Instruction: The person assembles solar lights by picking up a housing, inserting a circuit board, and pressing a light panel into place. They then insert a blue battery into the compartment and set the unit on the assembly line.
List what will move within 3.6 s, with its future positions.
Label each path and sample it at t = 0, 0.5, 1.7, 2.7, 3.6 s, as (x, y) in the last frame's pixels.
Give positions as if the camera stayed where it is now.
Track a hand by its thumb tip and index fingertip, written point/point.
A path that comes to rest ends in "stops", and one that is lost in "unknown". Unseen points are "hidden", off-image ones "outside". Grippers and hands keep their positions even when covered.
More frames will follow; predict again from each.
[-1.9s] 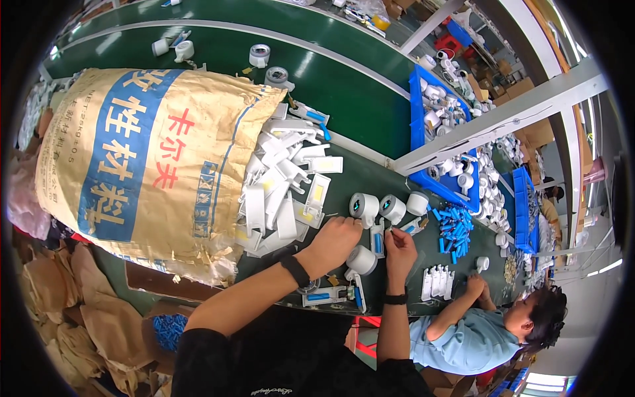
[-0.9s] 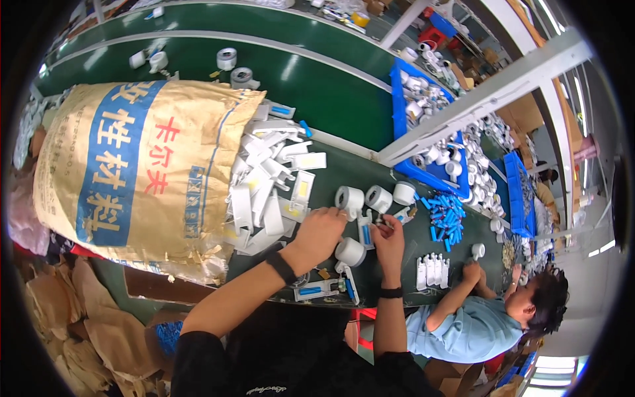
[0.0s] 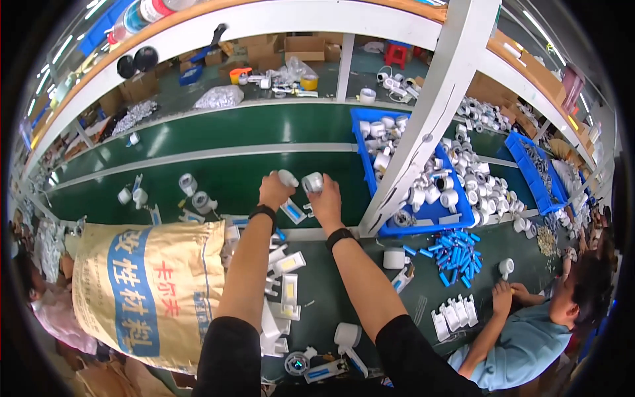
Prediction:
white lamp housing with wired battery holder: (287, 179) (222, 196) stops
white lamp housing with wired battery holder: (313, 183) (253, 186) stops
white lamp housing with wired battery holder: (347, 335) (353, 319) (369, 294) (369, 300) (366, 303)
white lamp housing with wired battery holder: (297, 364) (297, 364) (327, 294) (334, 288) (334, 291)
left hand: (293, 191)/(278, 177) (306, 316)/(303, 286) (347, 308)/(340, 307) (349, 312)/(347, 307) (348, 316)/(346, 308)
right hand: (309, 195)/(324, 172) (350, 329)/(353, 303) (370, 314)/(370, 310) (366, 319)/(361, 311) (367, 319)/(360, 314)

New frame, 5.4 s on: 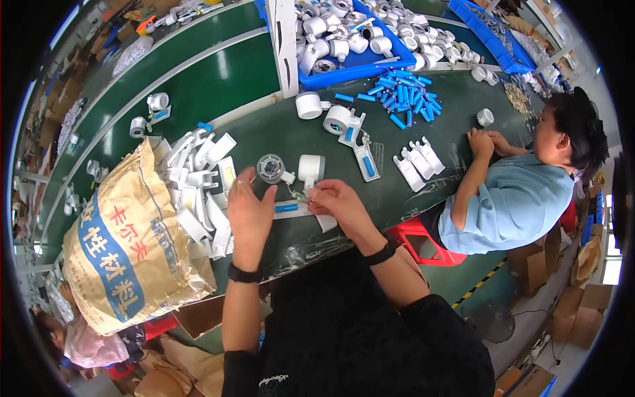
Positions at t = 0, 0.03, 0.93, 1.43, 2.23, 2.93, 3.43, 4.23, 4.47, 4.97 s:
white lamp housing with wired battery holder: (312, 169) (309, 166) (217, 87) (174, 98) stops
white lamp housing with wired battery holder: (270, 169) (267, 169) (189, 83) (127, 119) stops
white lamp housing with wired battery holder: (309, 105) (309, 105) (309, 105) (304, 103) (239, 127) (239, 125) (237, 125) (237, 127) (238, 132) (243, 130)
white lamp housing with wired battery holder: (337, 120) (337, 120) (337, 120) (326, 122) (285, 176) stops
left hand: (272, 187)/(253, 169) (272, 183)/(254, 162) (194, 100)/(173, 86) (317, 109)/(291, 105) (237, 140)/(231, 116) (284, 184)/(272, 152) (272, 146)/(272, 133) (269, 136)/(268, 133) (276, 139)/(273, 136) (278, 136)/(276, 131)
right hand: (316, 188)/(309, 188) (314, 187)/(315, 183) (223, 99)/(230, 82) (329, 140)/(338, 114) (290, 179)/(295, 163) (317, 194)/(318, 181) stops

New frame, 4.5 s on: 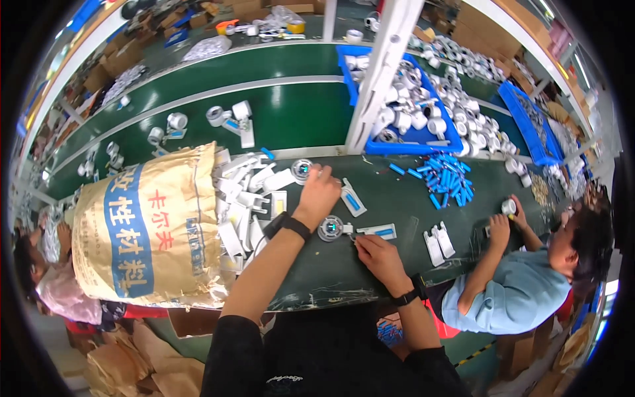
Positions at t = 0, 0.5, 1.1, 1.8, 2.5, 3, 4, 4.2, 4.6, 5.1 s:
white lamp housing with wired battery holder: (302, 170) (307, 170) (305, 169) (310, 167) (305, 168) (309, 170) (274, 111) (274, 114) (269, 115) (256, 116)
white lamp housing with wired battery holder: (331, 228) (332, 228) (333, 227) (312, 111) (259, 107) (238, 94) stops
left hand: (333, 188)/(331, 185) (335, 186)/(334, 180) (333, 187)/(335, 180) (308, 132)/(315, 104) (257, 121)/(251, 102) (309, 187)/(313, 160) (280, 124)/(275, 105) (278, 128)/(273, 109) (272, 130)/(267, 110) (249, 125)/(241, 102)

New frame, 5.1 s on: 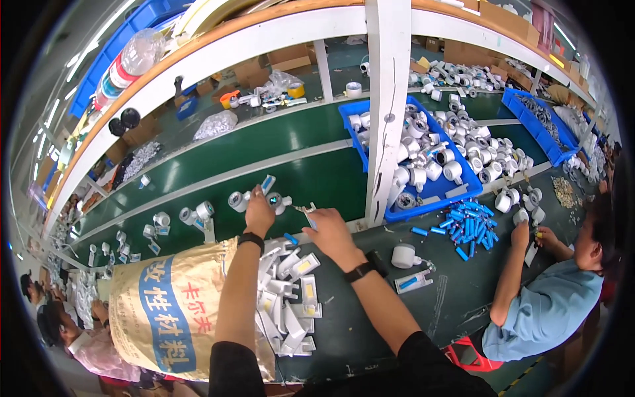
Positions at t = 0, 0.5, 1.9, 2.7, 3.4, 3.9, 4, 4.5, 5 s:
white lamp housing with wired battery holder: (275, 202) (276, 202) (258, 203) (246, 208) (235, 215) (235, 232) stops
white lamp housing with wired battery holder: (404, 256) (404, 256) (406, 254) (407, 254) (399, 254) (396, 256) (383, 250) (281, 188) (272, 195)
left hand: (271, 207)/(259, 184) (296, 203)/(287, 210) (279, 200)/(278, 201) (274, 203)/(276, 203) (264, 193)/(267, 206) (400, 262)/(384, 247) (383, 259)/(373, 236) (289, 193)/(266, 187) (285, 312)/(278, 296)
right hand: (310, 224)/(312, 212) (380, 270)/(379, 264) (433, 266)/(436, 261) (431, 265)/(435, 261) (427, 265)/(431, 258) (418, 274)/(423, 259) (414, 278)/(419, 261) (390, 290)/(389, 280) (314, 303)/(313, 297)

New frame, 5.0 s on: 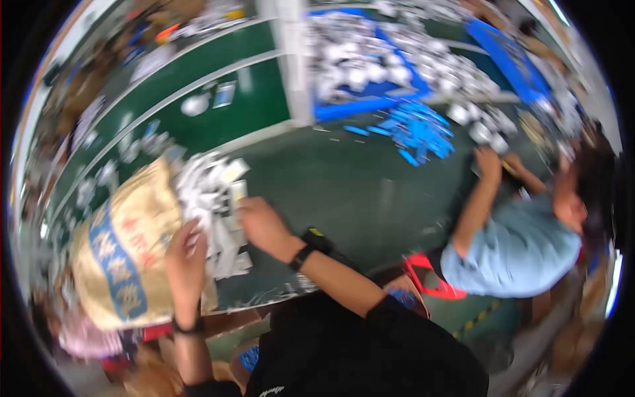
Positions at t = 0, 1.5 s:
white light panel with yellow LED: (239, 196) (297, 254)
left hand: (207, 233)/(199, 217) (290, 247)/(301, 223)
right hand: (243, 222)/(241, 214) (315, 260)/(310, 256)

